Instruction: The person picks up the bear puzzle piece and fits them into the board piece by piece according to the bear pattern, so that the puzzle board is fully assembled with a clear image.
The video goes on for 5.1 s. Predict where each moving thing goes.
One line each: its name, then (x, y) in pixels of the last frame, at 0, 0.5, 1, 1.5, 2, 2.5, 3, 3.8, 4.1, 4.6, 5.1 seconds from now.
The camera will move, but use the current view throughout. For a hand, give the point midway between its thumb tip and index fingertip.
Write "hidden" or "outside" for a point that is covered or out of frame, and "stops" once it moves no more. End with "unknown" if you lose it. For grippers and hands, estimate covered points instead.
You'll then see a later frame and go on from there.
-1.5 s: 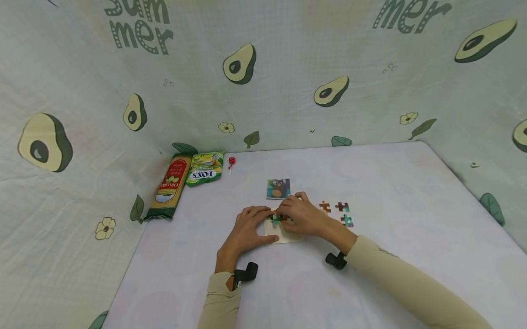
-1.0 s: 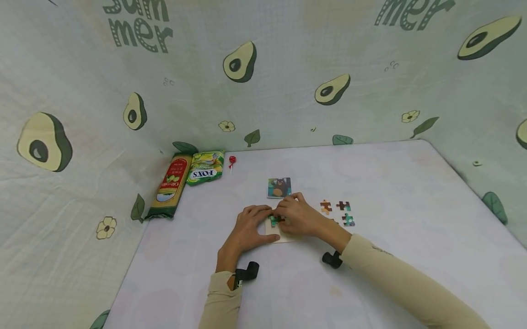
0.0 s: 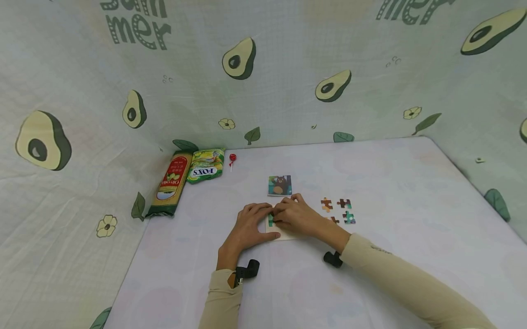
brown and orange cross-shaped puzzle piece: (327, 204) (327, 204) (328, 204) (327, 205) (327, 202) (320, 205) (313, 208) (298, 215) (294, 217) (288, 218) (284, 219)
right hand: (277, 226) (304, 212) (329, 205) (333, 207) (331, 205) (325, 208) (317, 210) (302, 217) (298, 218) (292, 220) (287, 221)

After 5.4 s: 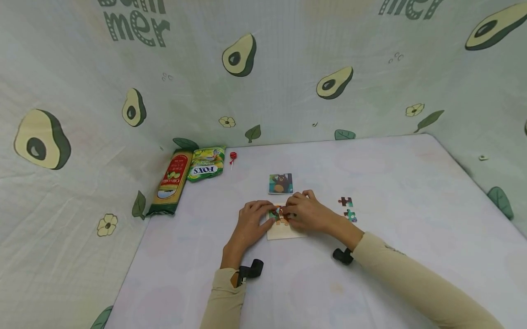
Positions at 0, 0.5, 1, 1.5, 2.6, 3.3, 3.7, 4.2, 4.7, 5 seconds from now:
dark brown and purple puzzle piece: (346, 201) (346, 201) (346, 201) (346, 201) (347, 201) (346, 199) (338, 200) (327, 205) (318, 209) (314, 210)
right hand: (287, 221) (288, 222) (289, 222) (296, 215) (353, 204) (353, 202) (346, 204) (334, 209) (324, 213) (320, 214)

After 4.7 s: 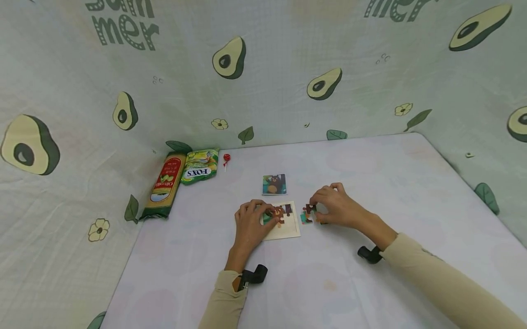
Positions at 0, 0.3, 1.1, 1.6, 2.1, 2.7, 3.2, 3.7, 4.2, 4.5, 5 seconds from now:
dark brown and purple puzzle piece: (310, 208) (306, 209) (295, 214) (290, 215) stops
teal and orange corner puzzle piece: (306, 218) (306, 218) (306, 218) (306, 218) (306, 218) (306, 218) (306, 217) (305, 218) (305, 219) (303, 214) (291, 217)
right hand: (316, 212) (312, 213) (302, 217) (293, 220) (291, 222) (309, 213) (316, 218) (310, 222) (311, 222) (310, 220) (296, 222)

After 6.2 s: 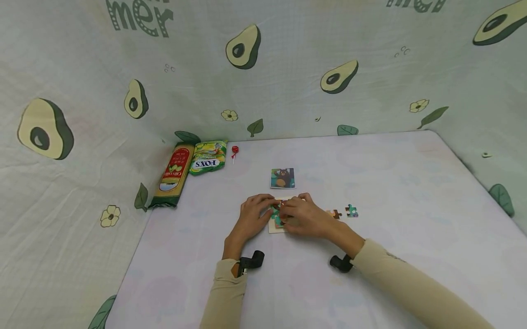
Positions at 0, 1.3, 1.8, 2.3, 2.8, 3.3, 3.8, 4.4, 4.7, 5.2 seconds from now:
orange and brown edge puzzle piece: (334, 214) (334, 214) (334, 214) (333, 215) (333, 214) (324, 213) (315, 215) (305, 218) (300, 219) (293, 219)
right hand: (285, 225) (286, 224) (321, 214) (339, 216) (339, 218) (331, 217) (321, 219) (311, 222) (306, 223) (297, 222)

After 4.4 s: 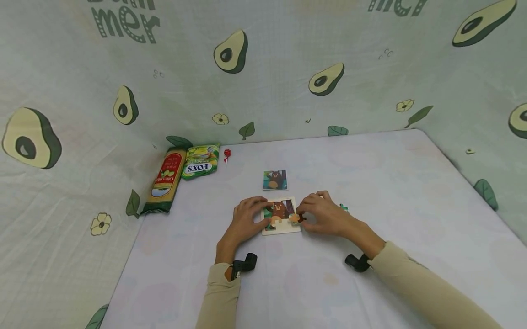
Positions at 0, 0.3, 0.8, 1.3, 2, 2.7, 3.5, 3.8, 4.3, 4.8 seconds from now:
orange and brown edge puzzle piece: (296, 218) (291, 220) (285, 220) (279, 222) stops
right hand: (302, 222) (297, 223) (289, 223) (285, 226) (284, 230) (310, 218) (339, 213) (343, 214) stops

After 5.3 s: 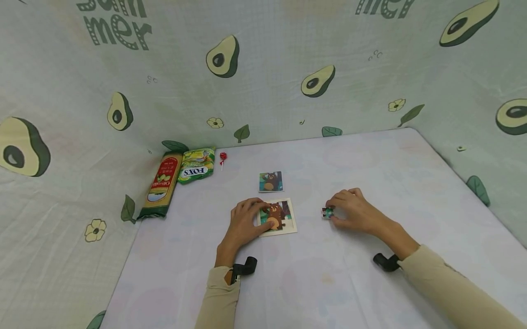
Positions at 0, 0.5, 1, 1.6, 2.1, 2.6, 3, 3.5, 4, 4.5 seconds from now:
teal and dark green corner puzzle piece: (328, 212) (321, 213) (315, 214) (309, 216) (304, 218) (299, 220) (295, 222) (291, 222) (288, 222) (285, 223)
right hand: (333, 215) (326, 216) (320, 217) (314, 219) (309, 220) (304, 222) (299, 224) (295, 224) (292, 225) (289, 226)

